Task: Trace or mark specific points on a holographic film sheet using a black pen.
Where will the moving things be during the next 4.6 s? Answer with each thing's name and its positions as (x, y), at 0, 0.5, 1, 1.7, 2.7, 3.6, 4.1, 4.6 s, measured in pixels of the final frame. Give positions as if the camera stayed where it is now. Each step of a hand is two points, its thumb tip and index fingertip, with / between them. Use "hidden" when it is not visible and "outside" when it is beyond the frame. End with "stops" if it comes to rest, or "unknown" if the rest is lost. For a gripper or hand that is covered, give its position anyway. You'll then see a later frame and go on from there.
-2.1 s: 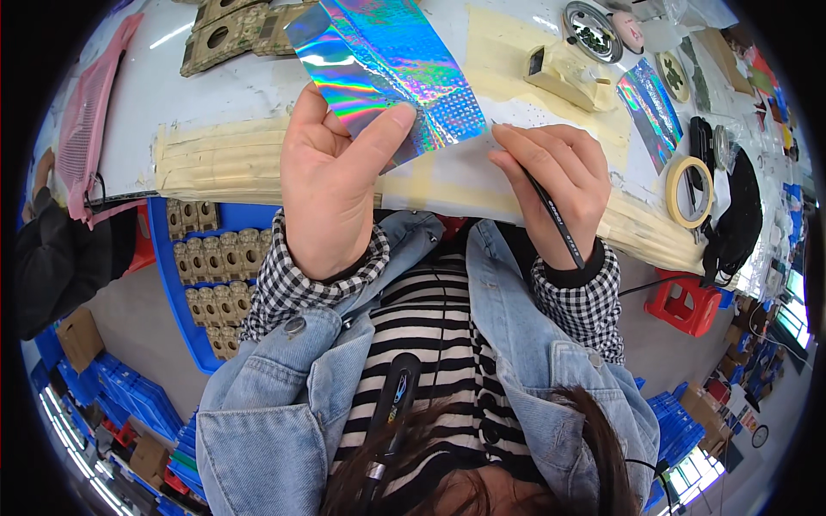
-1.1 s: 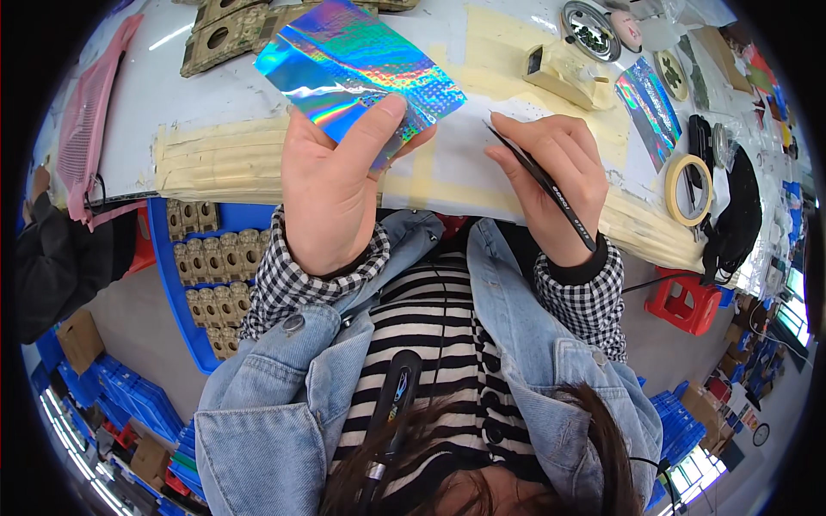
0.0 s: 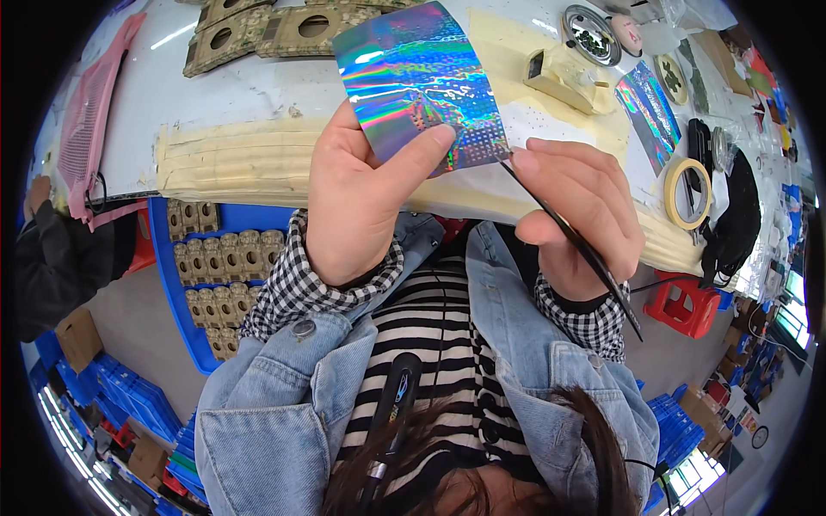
holographic film sheet: (421, 88) (425, 87) (424, 92) (412, 80) (435, 43) (443, 43) (429, 42) (422, 38)
black pen-like tweezers: (577, 243) (576, 253) (578, 241) (560, 240) (552, 220) (588, 227) (551, 208) (552, 206)
left hand: (440, 132)/(431, 95) (460, 151)/(437, 92) (463, 151)/(435, 93) (465, 147)/(438, 93) (464, 92)/(436, 45) (462, 92)/(438, 45) (463, 96)/(431, 45) (468, 99)/(431, 41)
right hand: (501, 228)/(525, 159) (485, 221)/(501, 161) (493, 218)/(508, 155) (479, 209)/(499, 150) (479, 194)/(512, 120) (511, 216)/(541, 142) (475, 183)/(494, 118) (476, 183)/(494, 115)

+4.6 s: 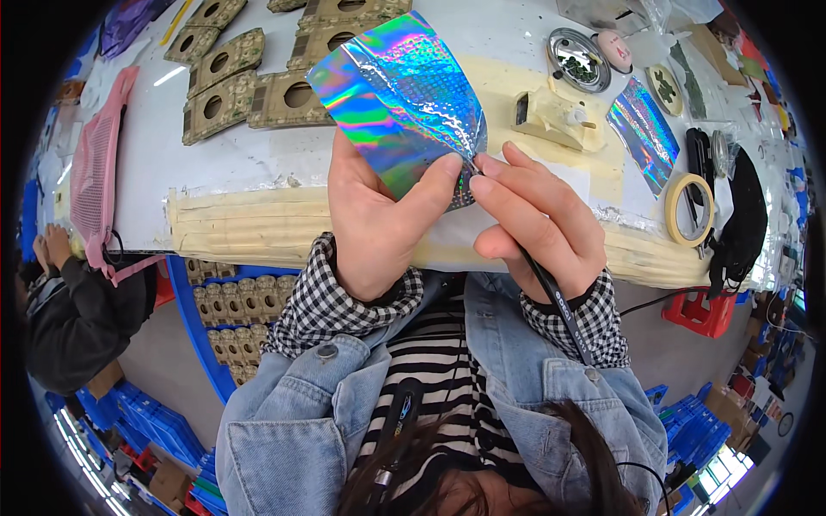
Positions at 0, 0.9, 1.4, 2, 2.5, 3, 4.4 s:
holographic film sheet: (401, 103) (383, 108) (385, 110) (402, 113) (404, 111) (386, 108) (384, 113)
black pen-like tweezers: (537, 268) (538, 261) (539, 261) (526, 269) (533, 269) (554, 276) (544, 232)
left hand: (453, 163)/(411, 104) (451, 166)/(398, 112) (452, 164)/(408, 113) (448, 155)/(419, 109) (448, 156)/(419, 108) (422, 145)/(384, 101) (408, 140)/(386, 99)
right hand: (465, 250)/(476, 184) (460, 227)/(479, 171) (462, 222)/(479, 172) (458, 237)/(471, 182) (460, 240)/(473, 182) (494, 250)/(498, 196) (496, 199)/(499, 177)

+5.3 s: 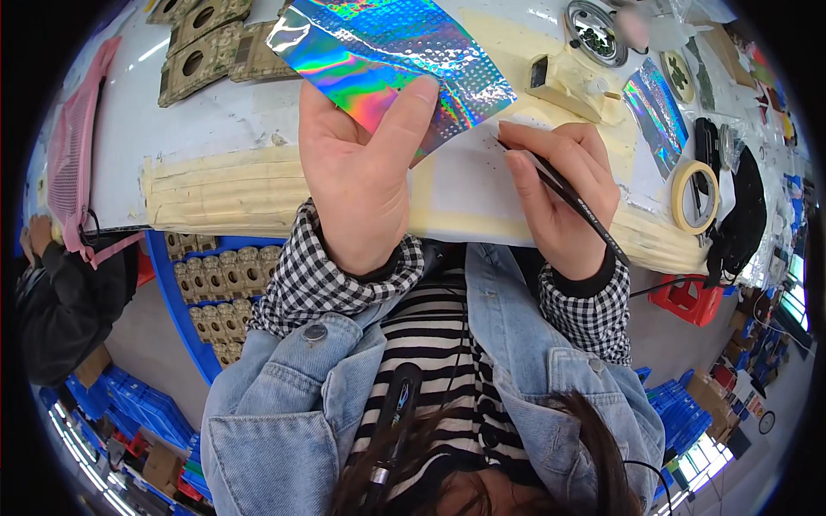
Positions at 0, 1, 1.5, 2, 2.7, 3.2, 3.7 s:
holographic film sheet: (391, 64) (434, 67) (421, 64) (440, 69) (432, 66) (454, 71) (430, 57)
black pen-like tweezers: (563, 193) (576, 187) (581, 182) (580, 179) (581, 176) (585, 175) (594, 178)
left hand: (419, 90)/(395, 44) (438, 90)/(431, 45) (420, 90)/(421, 43) (441, 94)/(431, 47) (429, 87)/(436, 45) (445, 92)/(448, 51) (424, 81)/(424, 44)
right hand: (506, 159)/(516, 133) (515, 153)/(531, 130) (523, 149)/(539, 131) (515, 148)/(532, 130) (523, 145)/(534, 130) (524, 142)/(533, 130) (537, 141)/(542, 131)

